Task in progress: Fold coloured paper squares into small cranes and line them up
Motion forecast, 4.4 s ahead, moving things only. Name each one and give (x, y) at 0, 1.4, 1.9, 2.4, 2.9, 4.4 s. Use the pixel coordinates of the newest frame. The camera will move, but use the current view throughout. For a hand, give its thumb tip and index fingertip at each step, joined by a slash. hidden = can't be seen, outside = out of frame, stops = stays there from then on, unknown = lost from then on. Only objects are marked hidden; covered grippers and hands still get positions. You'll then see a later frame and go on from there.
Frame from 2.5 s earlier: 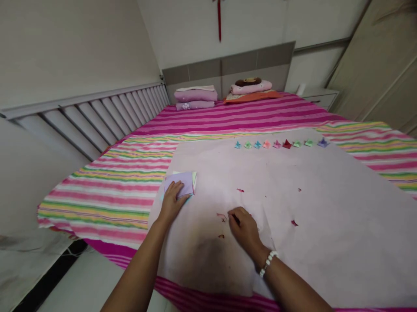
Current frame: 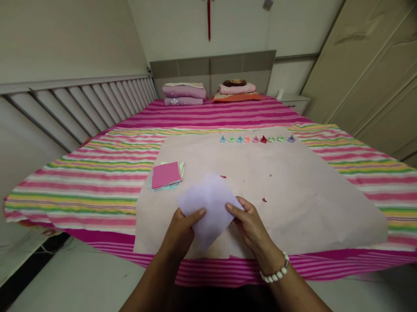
lavender paper square: (210, 206) (206, 211) (205, 216) (209, 217) (207, 216) (222, 211)
left hand: (206, 209)/(204, 195) (201, 204)/(206, 192) (206, 205)/(205, 194) (218, 217)/(216, 207) (215, 214)/(214, 207) (215, 228)/(203, 201)
right hand: (226, 204)/(226, 202) (207, 228)/(206, 209) (223, 210)/(223, 198) (226, 215)/(227, 201) (225, 220)/(227, 202) (227, 217)/(227, 220)

